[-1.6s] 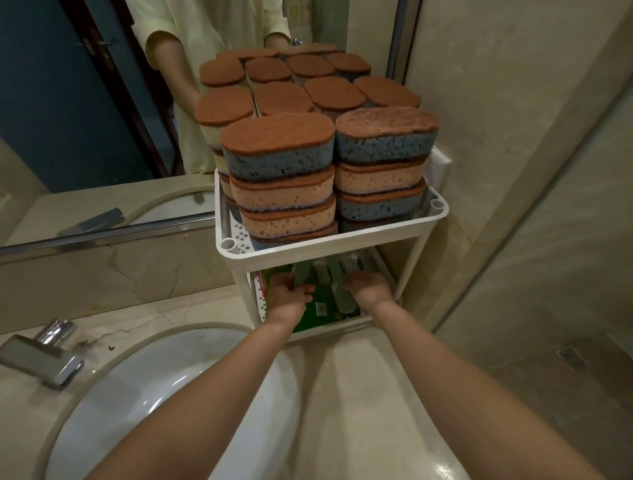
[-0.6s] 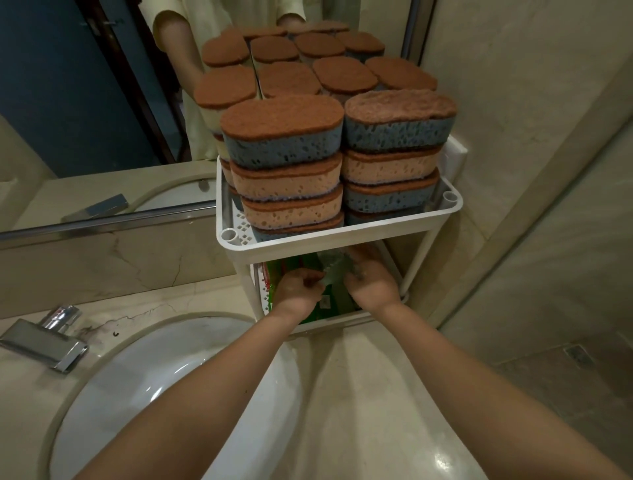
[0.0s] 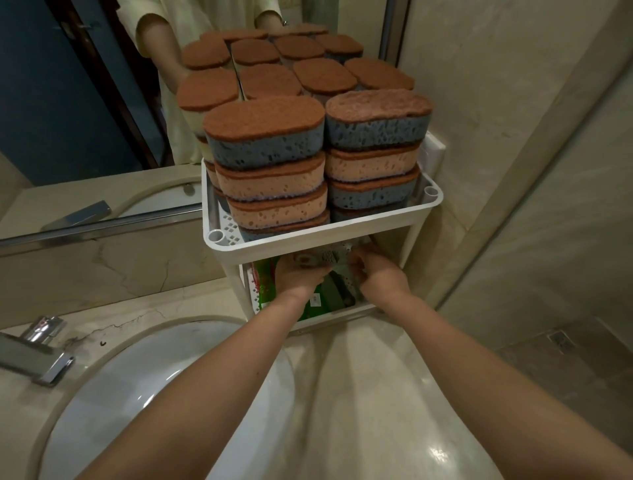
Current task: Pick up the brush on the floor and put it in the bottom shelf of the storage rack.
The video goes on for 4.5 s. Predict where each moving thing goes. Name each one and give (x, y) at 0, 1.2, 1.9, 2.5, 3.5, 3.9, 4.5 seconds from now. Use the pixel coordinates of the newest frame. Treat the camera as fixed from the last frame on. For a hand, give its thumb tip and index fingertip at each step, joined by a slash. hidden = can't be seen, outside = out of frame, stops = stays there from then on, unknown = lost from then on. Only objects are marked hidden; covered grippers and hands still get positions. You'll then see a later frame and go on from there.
pale green brush: (316, 259) (327, 285) (320, 302) hidden hidden hidden hidden
pale green brush: (346, 265) (342, 283) (334, 296) hidden hidden hidden hidden
left hand: (333, 264)/(313, 252) (318, 273)/(322, 263) (228, 384)/(233, 365) outside unknown
right hand: (352, 268)/(350, 263) (357, 284)/(351, 285) (262, 369)/(256, 357) outside outside outside outside

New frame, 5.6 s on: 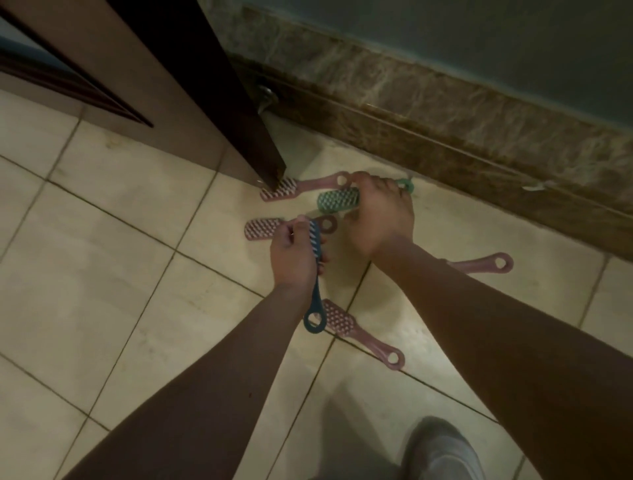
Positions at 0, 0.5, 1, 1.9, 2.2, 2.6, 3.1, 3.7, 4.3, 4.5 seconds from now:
blue brush: (315, 277) (307, 312) hidden hidden hidden hidden hidden hidden hidden hidden
mint green brush: (364, 194) (361, 243) hidden hidden hidden hidden hidden hidden hidden hidden
left hand: (299, 218)/(308, 225) (298, 253)/(310, 256) unknown
right hand: (350, 210)/(351, 175) (358, 243)/(361, 238) unknown

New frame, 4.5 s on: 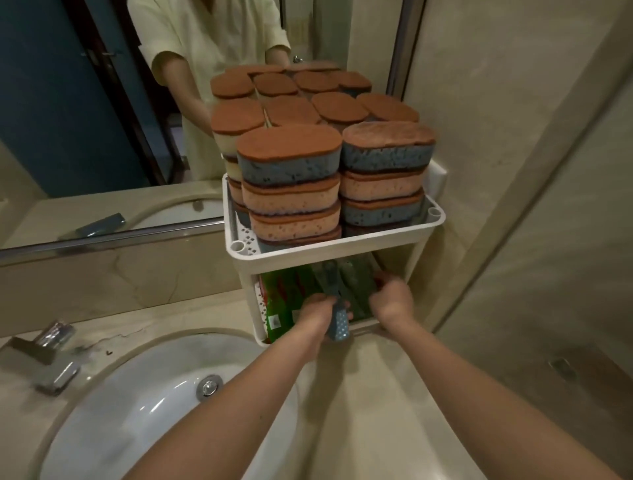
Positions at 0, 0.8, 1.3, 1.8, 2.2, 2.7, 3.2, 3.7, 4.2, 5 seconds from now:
blue brush: (336, 305) (340, 299) (335, 302) (342, 298) (373, 286) (376, 286) (372, 287) (372, 287) hidden hidden
mint green brush: (368, 282) (358, 283) (356, 283) (357, 284) hidden hidden hidden (357, 306) hidden hidden
left hand: (336, 297)/(340, 299) (338, 288)/(335, 289) (333, 292)/(331, 292) (338, 287)/(334, 287) (366, 270)/(365, 276) (371, 284)/(373, 284) (357, 285)/(365, 285) (260, 370)/(264, 361) outside unknown
right hand: (374, 293)/(371, 277) (364, 299)/(360, 293) (364, 298)/(362, 291) (367, 299)/(362, 294) (397, 304)/(390, 300) (391, 310)/(385, 295) (390, 315)/(384, 296) (286, 364)/(277, 351) outside unknown

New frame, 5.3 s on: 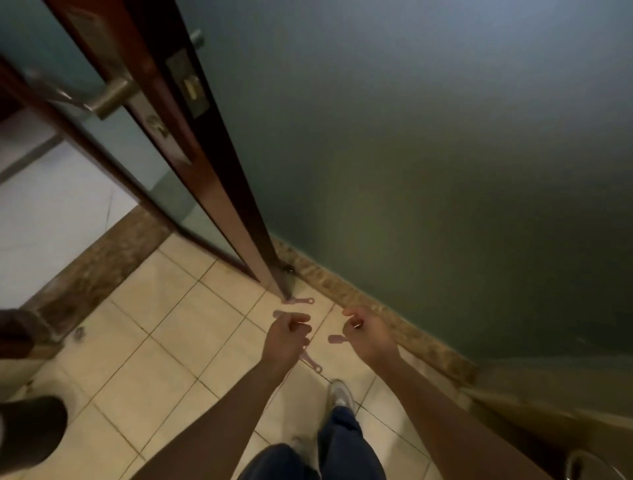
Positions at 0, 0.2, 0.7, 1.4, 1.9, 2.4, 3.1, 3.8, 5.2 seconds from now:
pink brush: (299, 301) (299, 301) (299, 301) (297, 304) (298, 313) (270, 328) (271, 342) (262, 348) outside
pink brush: (284, 315) (284, 315) (284, 315) (284, 315) (284, 315) (284, 315) (281, 325) (278, 329) outside
left hand: (306, 330)/(308, 322) (293, 321)/(297, 313) (289, 316)/(289, 313) (287, 317)/(287, 315) (288, 321)/(287, 319) (268, 323)/(271, 325) (265, 331)/(272, 333) (253, 330)/(261, 336) outside
right hand: (347, 326)/(339, 315) (323, 313)/(317, 304) (300, 311)/(299, 305) (298, 305)/(296, 301) (297, 314)/(300, 309) (279, 322)/(278, 323) (278, 324)/(281, 318) (273, 329)/(276, 328) outside

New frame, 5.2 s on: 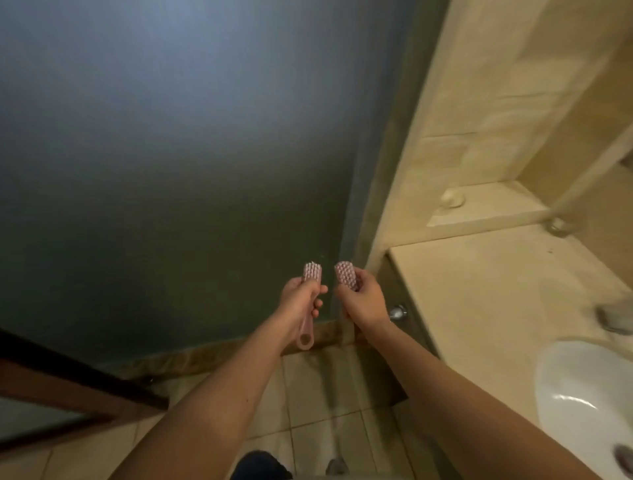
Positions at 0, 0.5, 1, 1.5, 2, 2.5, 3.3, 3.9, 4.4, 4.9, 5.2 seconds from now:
pink brush: (310, 305) (440, 327) (605, 477) outside outside outside outside outside hidden hidden hidden
pink brush: (350, 294) (488, 365) outside outside outside outside outside outside hidden hidden hidden
left hand: (316, 292)/(318, 283) (455, 320)/(465, 318) outside outside outside outside outside outside (412, 392)/(420, 384) (219, 401)/(224, 390) (172, 420)/(176, 411)
right hand: (338, 288)/(341, 275) (485, 350)/(484, 343) outside outside outside outside outside outside (459, 409)/(455, 399) (268, 396)/(263, 388) (222, 401)/(218, 394)

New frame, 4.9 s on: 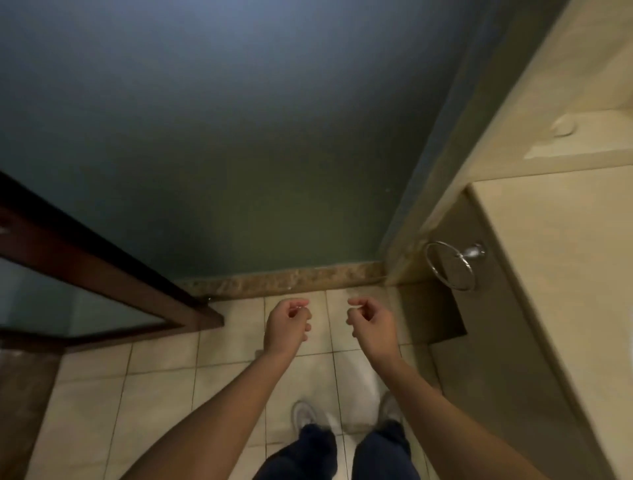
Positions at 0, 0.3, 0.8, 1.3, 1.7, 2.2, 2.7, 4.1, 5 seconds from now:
pink brush: hidden (274, 353) (274, 353) (270, 352) (271, 357) (277, 352) (274, 343) (270, 337) (406, 311)
pink brush: (289, 316) (289, 316) (289, 316) (289, 316) (289, 316) (289, 316) (289, 315) (300, 325) (461, 329)
left hand: (304, 313)/(309, 304) (252, 326)/(255, 319) (251, 351)/(250, 347) (251, 354)/(256, 356) (254, 354)/(260, 351) (266, 340)/(271, 344) (265, 326)/(271, 329) (270, 304)/(269, 309) (426, 285)/(433, 285)
right hand: (353, 314)/(348, 306) (297, 316)/(294, 309) (272, 339)/(271, 335) (264, 350)/(263, 346) (265, 352)/(261, 347) (268, 339)/(266, 338) (278, 321)/(273, 318) (280, 299)/(281, 310) (474, 292)/(458, 299)

